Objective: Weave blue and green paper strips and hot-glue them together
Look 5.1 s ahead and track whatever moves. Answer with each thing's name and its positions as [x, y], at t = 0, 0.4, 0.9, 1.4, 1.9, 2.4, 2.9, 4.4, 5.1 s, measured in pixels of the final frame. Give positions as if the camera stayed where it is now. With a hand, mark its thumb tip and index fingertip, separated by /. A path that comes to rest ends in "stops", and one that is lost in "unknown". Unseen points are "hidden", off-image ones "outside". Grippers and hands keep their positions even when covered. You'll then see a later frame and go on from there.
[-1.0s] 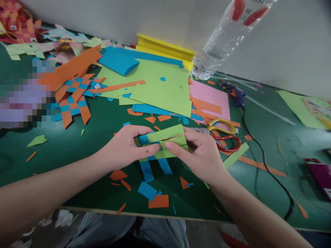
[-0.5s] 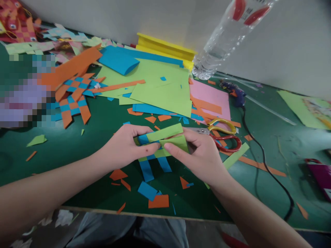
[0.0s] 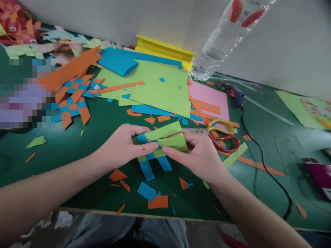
right hand: [161, 149]/[159, 144] [162, 148]/[160, 143] [161, 149]/[160, 144] [160, 150]/[162, 147] [159, 153]/[162, 148] [167, 146]/[161, 148] [158, 151]/[161, 147] [162, 148]/[163, 146] [159, 151]/[163, 147]

